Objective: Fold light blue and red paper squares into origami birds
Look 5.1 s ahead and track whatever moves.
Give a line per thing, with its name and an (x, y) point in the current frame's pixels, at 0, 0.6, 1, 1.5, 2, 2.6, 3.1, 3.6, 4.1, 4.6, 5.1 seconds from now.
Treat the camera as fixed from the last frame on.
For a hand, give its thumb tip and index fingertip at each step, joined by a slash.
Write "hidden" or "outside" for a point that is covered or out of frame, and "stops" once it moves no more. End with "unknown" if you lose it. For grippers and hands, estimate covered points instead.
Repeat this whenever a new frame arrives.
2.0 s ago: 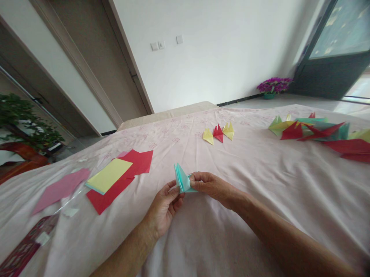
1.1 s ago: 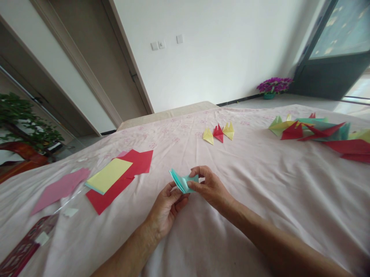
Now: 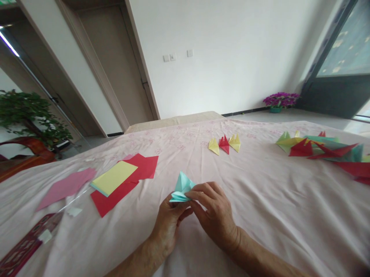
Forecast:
light blue origami paper: (182, 189) (181, 195) (179, 201) (177, 209) (179, 209) (179, 208) (179, 200) (181, 199) (183, 199) stops
left hand: (191, 201)/(188, 197) (178, 186)/(187, 192) (179, 187)/(181, 198) (179, 187)/(180, 196) (177, 185)/(177, 196) (180, 189)/(186, 190) (179, 187)/(187, 187) (179, 185)/(189, 189) (181, 188)/(187, 193) (178, 188)/(185, 199) (187, 195)/(189, 191)
right hand: (190, 199)/(185, 196) (192, 199)/(186, 199) (191, 204)/(185, 206) (188, 209)/(185, 212) (190, 207)/(188, 212) (190, 207)/(185, 211) (189, 205)/(182, 202) (188, 198)/(187, 199) (188, 196)/(187, 199) (189, 197)/(192, 200) (188, 198)/(191, 202)

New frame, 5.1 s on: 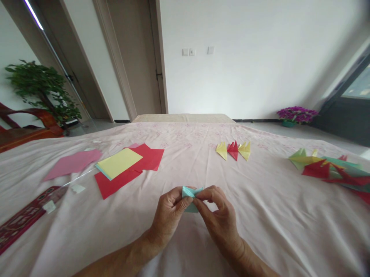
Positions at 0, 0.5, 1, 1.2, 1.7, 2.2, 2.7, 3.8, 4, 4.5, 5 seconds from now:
light blue origami paper: (191, 197) (191, 194) (190, 189) (188, 189) (189, 188) (188, 188) (196, 203) (201, 217) (198, 207) (194, 197) (192, 197)
left hand: (195, 195)/(196, 191) (192, 194)/(191, 191) (189, 192)/(192, 190) (187, 190)/(192, 188) (191, 194)/(194, 190) (188, 190)/(188, 191) (196, 202)/(195, 203) (200, 216)/(197, 217) (199, 208)/(196, 209) (195, 202)/(193, 203) (192, 201)/(193, 200)
right hand: (195, 198)/(198, 203) (193, 199)/(199, 190) (193, 202)/(198, 191) (192, 202)/(198, 192) (195, 201)/(199, 192) (204, 195)/(204, 187) (203, 199)/(199, 192) (208, 198)/(209, 202) (212, 188)/(211, 192) (198, 203)/(202, 199) (199, 202)/(200, 199)

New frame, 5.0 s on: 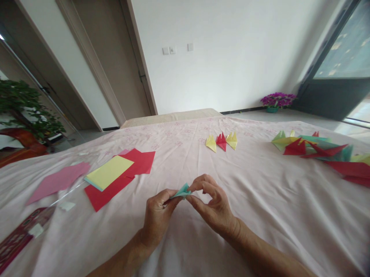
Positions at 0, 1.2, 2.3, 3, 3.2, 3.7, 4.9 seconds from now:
light blue origami paper: (182, 192) (179, 186) (180, 191) (178, 186) (181, 186) stops
left hand: (183, 197)/(184, 196) (177, 189)/(176, 181) (176, 195)/(168, 189) (177, 190)/(176, 189) (176, 189)/(177, 184) (178, 192)/(177, 181) (182, 195)/(184, 190)

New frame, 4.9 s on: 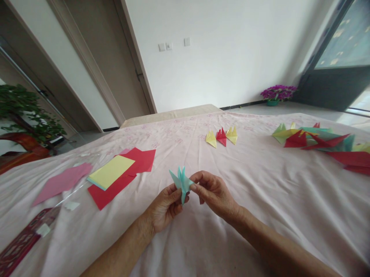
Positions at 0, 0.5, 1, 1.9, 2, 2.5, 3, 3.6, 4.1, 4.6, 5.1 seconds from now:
light blue origami paper: (182, 183) (182, 185) (180, 185) (178, 187) (179, 187) (177, 195) (175, 202) (175, 206) (174, 202) (180, 186) (180, 185)
left hand: (184, 191)/(185, 185) (183, 193)/(185, 188) (184, 192)/(184, 190) (186, 196)/(182, 197) (186, 197)/(183, 197) (172, 181)/(167, 171) (174, 179)/(176, 177) (175, 180)/(178, 178) (172, 178)/(175, 172) (181, 204)/(172, 190) (179, 198)/(178, 192)
right hand: (189, 184)/(189, 186) (189, 186)/(187, 181) (194, 189)/(189, 189) (187, 194)/(179, 187) (187, 194)/(179, 188) (188, 196)/(179, 194) (184, 202)/(176, 203) (184, 202)/(175, 204) (181, 203)/(174, 202) (190, 191)/(182, 188) (189, 192)/(182, 188)

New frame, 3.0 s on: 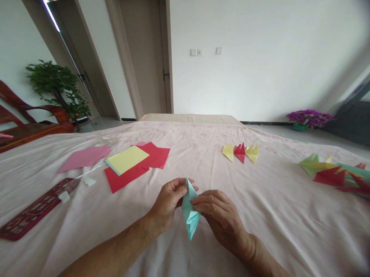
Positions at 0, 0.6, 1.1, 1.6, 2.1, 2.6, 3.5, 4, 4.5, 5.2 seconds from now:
light blue origami paper: (190, 209) (189, 212) (189, 208) (199, 193) (199, 193) (198, 193) (199, 196) (192, 205) (195, 201) (196, 201)
left hand: (193, 184)/(193, 182) (194, 185)/(195, 184) (190, 182)/(192, 177) (198, 213)/(192, 195) (196, 205)/(197, 199) (199, 210)/(199, 205) (196, 209)/(199, 203) (196, 188)/(191, 196) (197, 192)/(198, 199) (201, 201)/(205, 197)
right hand: (200, 211)/(193, 210) (199, 211)/(191, 210) (196, 211)/(190, 208) (207, 201)/(201, 196) (206, 202)/(201, 196) (206, 204)/(201, 201) (206, 205)/(202, 205) (200, 210)/(196, 209) (200, 207)/(199, 203) (203, 201)/(205, 201)

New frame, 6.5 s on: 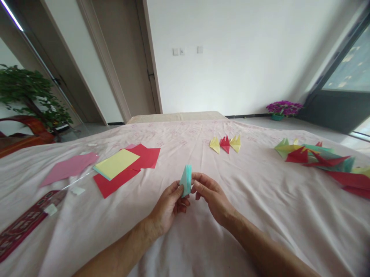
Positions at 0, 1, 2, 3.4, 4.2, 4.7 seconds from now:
left hand: (185, 183)/(190, 185) (183, 187)/(185, 178) (182, 188)/(182, 192) (183, 190)/(176, 178) (184, 189)/(184, 191) (179, 188)/(183, 187)
right hand: (194, 181)/(188, 178) (193, 188)/(190, 182) (190, 193)/(188, 195) (188, 192)/(185, 193) (187, 191)/(187, 192) (192, 188)/(195, 187)

